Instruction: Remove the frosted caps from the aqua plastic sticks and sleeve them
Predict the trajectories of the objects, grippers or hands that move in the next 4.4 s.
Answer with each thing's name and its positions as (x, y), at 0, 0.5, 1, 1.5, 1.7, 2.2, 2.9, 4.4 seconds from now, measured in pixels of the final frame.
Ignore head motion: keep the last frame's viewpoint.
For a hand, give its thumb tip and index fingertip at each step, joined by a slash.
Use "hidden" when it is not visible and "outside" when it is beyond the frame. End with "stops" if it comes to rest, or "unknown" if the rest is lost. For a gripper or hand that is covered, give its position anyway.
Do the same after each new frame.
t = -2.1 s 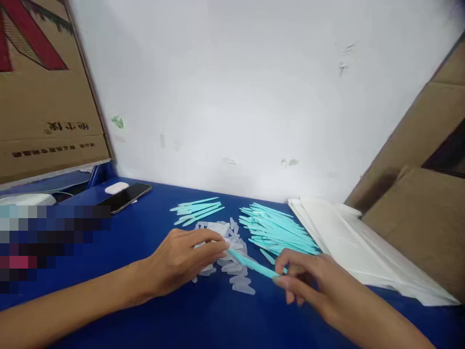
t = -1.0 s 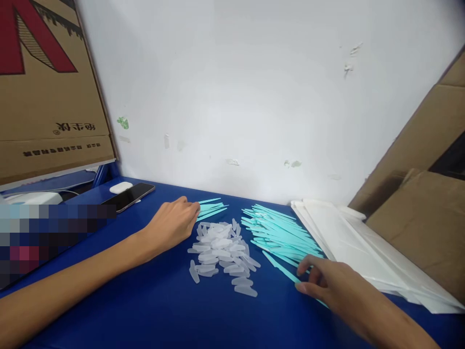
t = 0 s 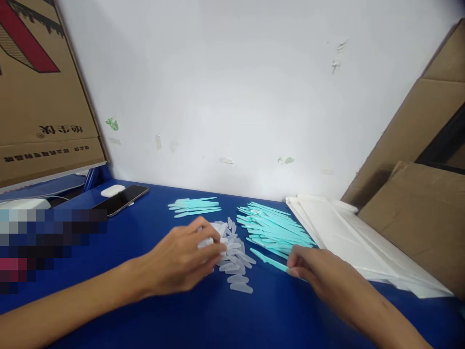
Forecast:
aqua plastic stick: (280, 267) (276, 266) (275, 264) (272, 251) (273, 252) (272, 250) (250, 254) (201, 219)
frosted plastic cap: (242, 288) (242, 288) (242, 299) (243, 299) (240, 307) (221, 240) (228, 252) (183, 223)
left hand: (216, 254)/(226, 248) (225, 312)/(248, 297) (230, 316)/(247, 311) (226, 298)/(238, 301) (224, 297)/(240, 298) (212, 245)/(223, 242) (216, 256)/(230, 249) (196, 273)/(201, 279)
right hand: (296, 266)/(294, 275) (291, 265)/(289, 274) (288, 262)/(285, 272) (284, 253)/(274, 255) (279, 253)/(277, 261) (276, 250)/(270, 253) (256, 257)/(239, 258) (294, 267)/(291, 269)

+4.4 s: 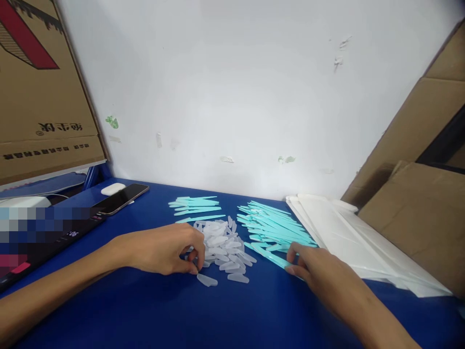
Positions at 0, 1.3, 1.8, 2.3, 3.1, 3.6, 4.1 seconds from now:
aqua plastic stick: (275, 259) (255, 248) (255, 249) (250, 259) (198, 207) hidden hidden
frosted plastic cap: (198, 262) (219, 225) (219, 226) (219, 248) hidden hidden hidden
aqua plastic stick: hidden hidden hidden hidden (271, 257) (276, 261) (279, 249)
left hand: (196, 271)/(201, 277) (216, 223)/(217, 226) (216, 221)/(217, 225) (224, 252)/(233, 247) (191, 211)/(193, 214) (208, 240)/(214, 240) (211, 287)/(216, 287)
right hand: (294, 265)/(291, 267) (266, 250)/(262, 254) (266, 252)/(263, 257) (256, 259)/(248, 263) (282, 262)/(277, 254) (290, 263)/(289, 272) (288, 252)/(291, 260)

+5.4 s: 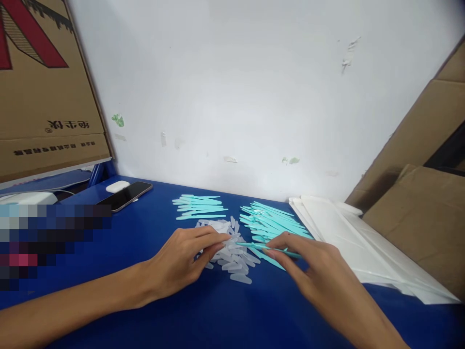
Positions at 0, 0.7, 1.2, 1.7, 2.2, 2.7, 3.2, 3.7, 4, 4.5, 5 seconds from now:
aqua plastic stick: (267, 249) (259, 260) (203, 207) hidden hidden hidden hidden hidden hidden hidden hidden
frosted plastic cap: (229, 243) (233, 257) hidden hidden hidden hidden hidden hidden hidden hidden hidden
aqua plastic stick: (275, 262) (275, 262) (275, 262) (280, 257) (281, 250) (270, 251) (260, 259) (256, 268) (264, 265) (204, 207) hidden
frosted plastic cap: (241, 278) (241, 278) (241, 278) (241, 278) (239, 295) (228, 241) (228, 239) (232, 265) (238, 254) hidden hidden
aqua plastic stick: hidden hidden hidden hidden hidden hidden hidden hidden hidden (289, 251) (292, 260)
left hand: (220, 247)/(236, 238) (225, 257)/(240, 250) (198, 208)/(201, 205) (233, 298)/(253, 277) (222, 290)/(248, 293) (218, 251)/(231, 247) (220, 247)/(232, 236) (221, 267)/(236, 266) (209, 249)/(239, 251) (193, 209)/(198, 208) (212, 232)/(219, 233)
right hand: (271, 250)/(267, 253) (254, 259)/(249, 255) (287, 271)/(282, 262) (295, 261)/(293, 269) (286, 251)/(275, 247) (274, 254)/(277, 266) (267, 264)/(263, 273) (267, 273)/(256, 267) (261, 267)/(250, 257) (294, 262)/(281, 249) (293, 266)/(286, 264)

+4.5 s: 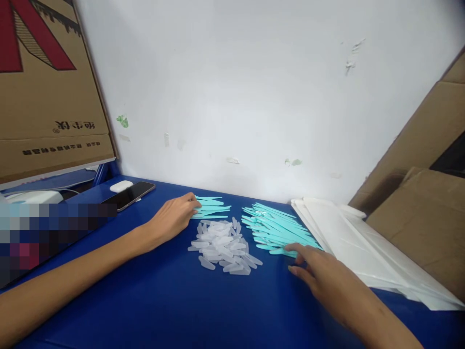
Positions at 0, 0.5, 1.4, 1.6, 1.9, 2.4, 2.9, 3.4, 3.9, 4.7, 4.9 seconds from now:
aqua plastic stick: (291, 253) (294, 263) (274, 257) (271, 261) (271, 263) (270, 262) (268, 265) (265, 272) (219, 215) hidden hidden
frosted plastic cap: hidden hidden (232, 256) (234, 255) (236, 257) (238, 257) (236, 257) (240, 269) hidden hidden hidden
left hand: (195, 209)/(200, 208) (214, 233)/(220, 234) (227, 261)/(229, 261) (227, 261)/(229, 262) (226, 260)/(231, 261) (223, 259)/(230, 259) (227, 260)/(235, 252) (226, 268)/(241, 262) (209, 216)/(214, 212) (208, 222)/(208, 222) (211, 259)/(215, 258)
right hand: (296, 264)/(283, 251) (295, 268)/(288, 266) (271, 255)/(266, 261) (268, 259)/(263, 263) (265, 262)/(259, 264) (264, 264)/(258, 263) (262, 266)/(255, 263) (251, 278)/(242, 268) (289, 246)/(283, 239) (299, 263)/(297, 265) (298, 256)/(298, 260)

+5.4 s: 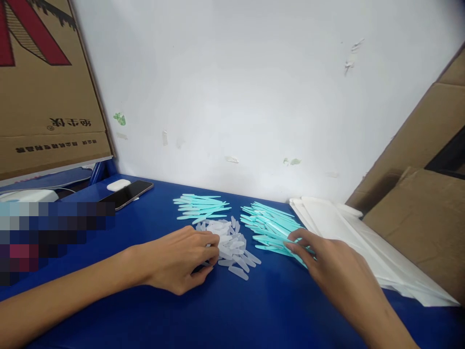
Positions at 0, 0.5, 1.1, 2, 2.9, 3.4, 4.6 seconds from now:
aqua plastic stick: (287, 240) (275, 240) (265, 240) (264, 249) (204, 210) hidden hidden
frosted plastic cap: (217, 250) (224, 228) (226, 230) (229, 242) hidden hidden hidden
aqua plastic stick: hidden hidden hidden hidden (284, 253) (285, 247) (262, 249)
frosted plastic cap: hidden hidden hidden hidden hidden (195, 221) (220, 227)
left hand: (208, 267)/(211, 271) (222, 223)/(224, 225) (221, 220)/(217, 227) (230, 242)/(224, 243) (203, 214)/(199, 211) (197, 210)/(198, 211) (220, 219)/(219, 221)
right hand: (291, 243)/(291, 244) (284, 240)/(279, 243) (282, 243)/(275, 239) (274, 250)/(270, 260) (297, 261)/(295, 263) (296, 253)/(297, 258) (272, 255)/(266, 251)

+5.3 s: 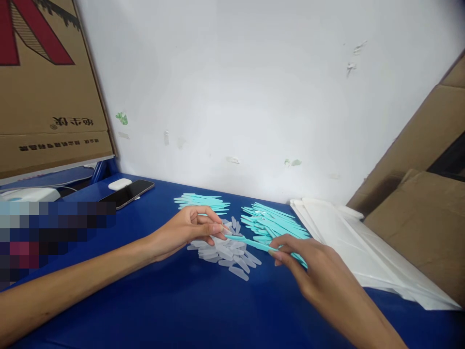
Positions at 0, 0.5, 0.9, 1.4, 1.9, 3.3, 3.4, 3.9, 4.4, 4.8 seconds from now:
aqua plastic stick: (264, 247) (261, 243) (257, 259) (204, 206) hidden hidden hidden hidden hidden hidden
frosted plastic cap: (225, 234) (227, 233) (230, 247) hidden hidden hidden hidden hidden hidden hidden
aqua plastic stick: hidden hidden hidden hidden (287, 252) (264, 248) (262, 250) (253, 245) (202, 204) hidden
frosted plastic cap: hidden hidden hidden hidden (206, 218) (229, 230) (230, 235) (227, 238) hidden hidden
left hand: (225, 227)/(221, 228) (226, 233)/(222, 231) (231, 250)/(235, 242) (195, 205)/(197, 206) (203, 218)/(206, 217) (222, 234)/(230, 230) (224, 238)/(232, 235) (214, 236)/(227, 236) (192, 207)/(193, 209) (207, 226)/(201, 227)
right hand: (279, 249)/(269, 249) (277, 248)/(270, 248) (263, 262)/(254, 264) (300, 251)/(295, 247) (302, 260)/(295, 259) (274, 251)/(264, 251) (272, 253)/(260, 252) (275, 246)/(261, 243) (301, 259)/(295, 257) (299, 263)/(296, 268)

